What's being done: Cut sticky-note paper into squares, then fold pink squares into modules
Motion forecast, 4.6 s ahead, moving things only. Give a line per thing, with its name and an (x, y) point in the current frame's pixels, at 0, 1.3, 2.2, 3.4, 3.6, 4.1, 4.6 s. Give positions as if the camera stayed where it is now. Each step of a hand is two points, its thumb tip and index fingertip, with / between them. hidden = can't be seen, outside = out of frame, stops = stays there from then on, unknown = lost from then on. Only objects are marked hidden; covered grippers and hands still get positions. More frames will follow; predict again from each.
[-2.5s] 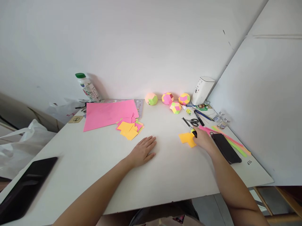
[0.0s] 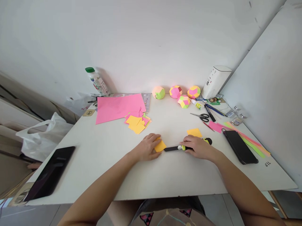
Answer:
black and yellow utility knife: (188, 147) (189, 152) (190, 155) (188, 152) stops
right hand: (186, 150)/(179, 146) (182, 153)/(179, 148) (182, 156)/(179, 149) (181, 153)/(179, 148) stops

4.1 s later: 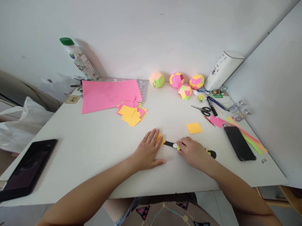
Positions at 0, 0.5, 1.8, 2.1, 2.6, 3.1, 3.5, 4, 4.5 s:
black and yellow utility knife: (187, 149) (188, 148) (185, 144) (181, 142) (178, 139) (183, 144) (182, 144) (185, 140) (193, 142)
left hand: (166, 163)/(164, 137) (166, 166)/(162, 137) (149, 145)/(152, 148) (150, 145)/(152, 148) (153, 145)/(154, 148) (161, 145)/(158, 139) (141, 125)/(145, 124) (150, 132)/(155, 127) (155, 140)/(161, 139)
right hand: (180, 150)/(178, 144) (179, 149)/(177, 142) (175, 145)/(174, 139) (173, 141)/(172, 137) (171, 139)/(169, 134) (174, 144)/(170, 138) (175, 144)/(171, 139) (179, 142)/(175, 137) (189, 144)/(182, 143)

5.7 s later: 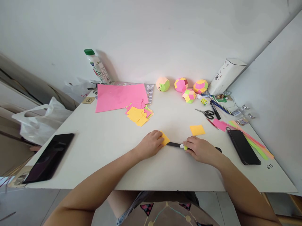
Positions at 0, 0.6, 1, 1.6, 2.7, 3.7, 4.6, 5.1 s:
black and yellow utility knife: (193, 148) (192, 148) (191, 147) (190, 146) (182, 140) (185, 144) (190, 137) (188, 139)
left hand: (163, 143)/(162, 144) (163, 143)/(159, 145) (163, 144)/(158, 147) (163, 144)/(157, 148) (162, 143)/(156, 148) (167, 149)/(167, 140) (158, 142)/(163, 144) (158, 135)/(160, 138)
right hand: (187, 150)/(183, 146) (188, 150)/(184, 146) (186, 149)/(182, 144) (185, 147)/(181, 143) (175, 141)/(174, 136) (179, 144)/(176, 139) (184, 137)/(181, 131) (183, 139)/(179, 134)

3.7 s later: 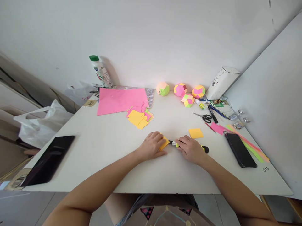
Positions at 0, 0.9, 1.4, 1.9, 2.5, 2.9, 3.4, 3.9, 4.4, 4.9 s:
black and yellow utility knife: (184, 146) (189, 140) (187, 141) (189, 148) (189, 147) (189, 147) (188, 151) (187, 157) stops
left hand: (167, 152)/(166, 142) (157, 144)/(162, 147) (157, 138)/(159, 141) (155, 137)/(160, 140) (154, 138)/(161, 139) (154, 137)/(160, 139) (160, 141)/(161, 143) (163, 144)/(165, 145) stops
right hand: (178, 146)/(175, 142) (183, 139)/(180, 134) (182, 142)/(178, 137) (183, 149)/(179, 147) (184, 149)/(179, 146) (184, 149)/(179, 146) (182, 153)/(178, 149) (181, 158)/(179, 154) stops

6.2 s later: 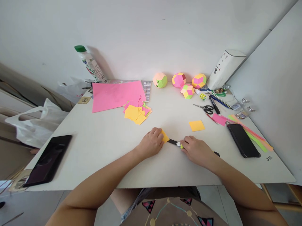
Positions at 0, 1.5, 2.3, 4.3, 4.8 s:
black and yellow utility knife: (190, 148) (183, 137) (186, 135) (185, 136) (201, 127)
folded yellow sticky-note paper: (164, 137) (164, 137) (163, 135) (130, 112) (128, 111)
left hand: (162, 140)/(161, 142) (163, 141)/(159, 144) (156, 135)/(165, 131) (135, 117)/(121, 108) (156, 130)/(162, 127)
right hand: (183, 148)/(182, 145) (175, 136)/(175, 133) (180, 134)/(177, 129) (179, 135)/(178, 129) (191, 126)/(199, 117)

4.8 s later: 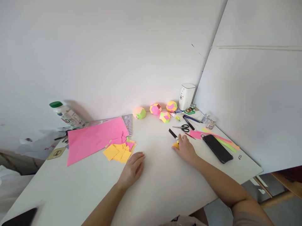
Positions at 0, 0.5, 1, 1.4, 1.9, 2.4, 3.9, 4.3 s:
black and yellow utility knife: (183, 144) (173, 156) (175, 154) (176, 158) (177, 159) (175, 159) stops
folded yellow sticky-note paper: (176, 145) (162, 163) (149, 160) stops
left hand: (142, 163)/(147, 158) (150, 170)/(157, 163) (151, 169)/(152, 164) (150, 165)/(150, 160) (149, 162)/(149, 163) (147, 160)/(148, 162) (149, 165)/(152, 162) (149, 165)/(149, 166)
right hand: (174, 146)/(179, 136) (163, 154)/(163, 152) (167, 150)/(165, 150) (174, 162)/(165, 159) (175, 163)/(166, 159) (173, 163)/(164, 160) (172, 163)/(166, 160) (170, 162)/(165, 158)

